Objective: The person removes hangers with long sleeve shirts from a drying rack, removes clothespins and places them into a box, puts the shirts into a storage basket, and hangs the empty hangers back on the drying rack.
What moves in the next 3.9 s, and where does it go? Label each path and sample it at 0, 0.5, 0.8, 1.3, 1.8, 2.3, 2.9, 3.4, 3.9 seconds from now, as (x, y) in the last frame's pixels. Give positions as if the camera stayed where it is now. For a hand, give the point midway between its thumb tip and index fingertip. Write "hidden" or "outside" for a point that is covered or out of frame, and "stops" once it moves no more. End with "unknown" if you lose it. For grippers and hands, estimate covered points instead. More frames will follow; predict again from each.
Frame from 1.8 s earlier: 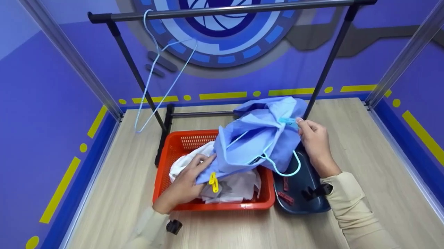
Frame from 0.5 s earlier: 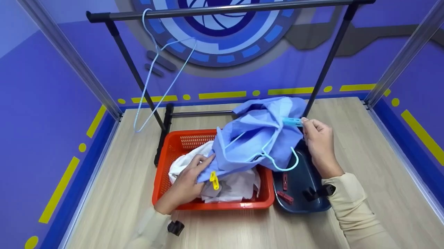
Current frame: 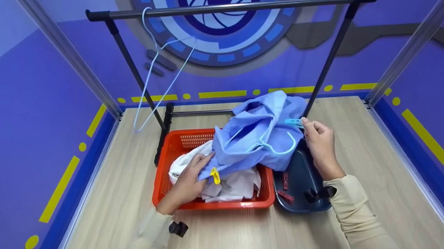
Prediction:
turquoise wire hanger: (263, 144) (262, 136) (261, 136) (262, 136) (263, 136) (263, 133) stops
blue clothespin: (294, 122) (294, 128) (298, 134) (303, 147) (299, 159) (296, 170) (300, 188) (298, 185) (298, 185)
yellow clothespin: (216, 176) (219, 172) (222, 172) (223, 172) (225, 172) (226, 170) (228, 170) (231, 170) (235, 171)
left hand: (214, 165) (213, 163) (214, 163) (215, 163) (216, 163) (217, 163) (219, 163) (222, 163) (225, 163)
right hand: (306, 130) (306, 136) (309, 140) (313, 152) (311, 163) (309, 175) (308, 191) (302, 188) (294, 177)

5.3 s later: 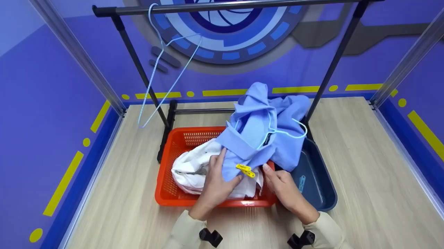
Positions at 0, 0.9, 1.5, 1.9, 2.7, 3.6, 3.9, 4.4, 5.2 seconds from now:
yellow clothespin: (245, 170) (246, 171) (245, 170) (246, 171) (265, 170) (304, 158) (310, 159) (309, 165) (306, 163)
right hand: (272, 180) (257, 181) (259, 181) (260, 183) (277, 180) (310, 170) (311, 171) (310, 176) (309, 172)

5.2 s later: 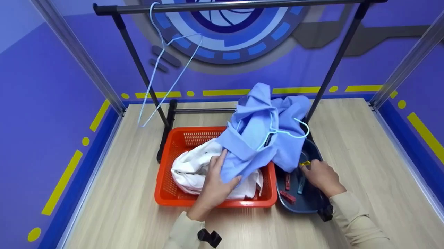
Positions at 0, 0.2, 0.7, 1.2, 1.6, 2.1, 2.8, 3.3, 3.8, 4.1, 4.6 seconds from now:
turquoise wire hanger: (274, 131) (274, 132) (276, 132) (277, 134) (280, 135) (281, 134) (287, 130) (293, 128) (289, 129) (287, 130) (283, 131)
left hand: (236, 165) (236, 165) (234, 166) (234, 168) (234, 169) (232, 168) (226, 167) (225, 168) (233, 165) (238, 159) (243, 156)
right hand: (308, 173) (309, 173) (308, 162) (303, 140) (298, 142) (299, 144) (307, 140) (315, 137) (308, 138) (305, 138) (302, 139)

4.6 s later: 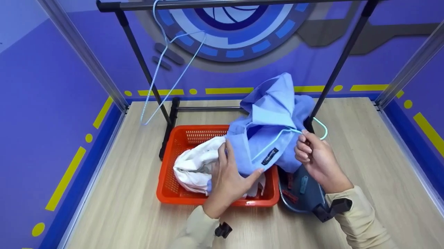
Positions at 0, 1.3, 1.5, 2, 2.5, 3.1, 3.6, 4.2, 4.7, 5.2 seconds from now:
blue long-sleeve shirt: (271, 127) (272, 130) (271, 131) (271, 132) (270, 134) (269, 135) (267, 136) stops
turquoise wire hanger: (287, 131) (290, 128) (290, 128) (291, 128) (292, 130) (288, 131) (281, 135) (275, 137) (271, 137) (269, 138)
left hand: (246, 155) (237, 156) (237, 156) (239, 158) (238, 158) (240, 157) (235, 156) (236, 155) (234, 158) (231, 159)
right hand: (305, 138) (310, 134) (311, 133) (312, 133) (313, 134) (309, 136) (301, 140) (294, 146) (291, 146) (290, 148)

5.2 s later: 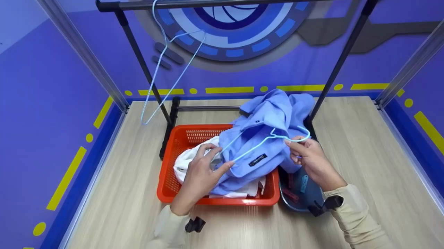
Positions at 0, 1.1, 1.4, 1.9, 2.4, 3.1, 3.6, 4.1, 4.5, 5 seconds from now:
turquoise wire hanger: (268, 138) (248, 136) (242, 140) (240, 142) (242, 132) (256, 111) (266, 82) (273, 64) (272, 54) (270, 49)
left hand: (231, 158) (210, 165) (202, 167) (194, 171) (201, 165) (221, 151) (233, 129) (243, 113) (247, 101) (250, 94)
right hand: (290, 147) (290, 136) (292, 131) (295, 131) (294, 135) (294, 140) (293, 142) (293, 146) (291, 146) (293, 143)

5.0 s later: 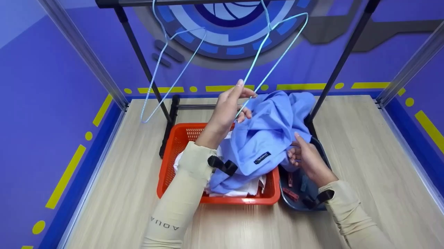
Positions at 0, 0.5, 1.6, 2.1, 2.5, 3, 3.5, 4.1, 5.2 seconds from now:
blue long-sleeve shirt: (266, 139) (266, 138) (269, 136) (272, 135) (273, 131) (274, 132) (274, 133) (278, 123) (279, 129)
left hand: (251, 92) (256, 92) (254, 124) (252, 137) (249, 151) (247, 161) (252, 158) (267, 146) (277, 135)
right hand: (294, 142) (294, 140) (289, 140) (296, 138) (301, 136) (301, 136) (297, 133) (277, 141) (283, 139)

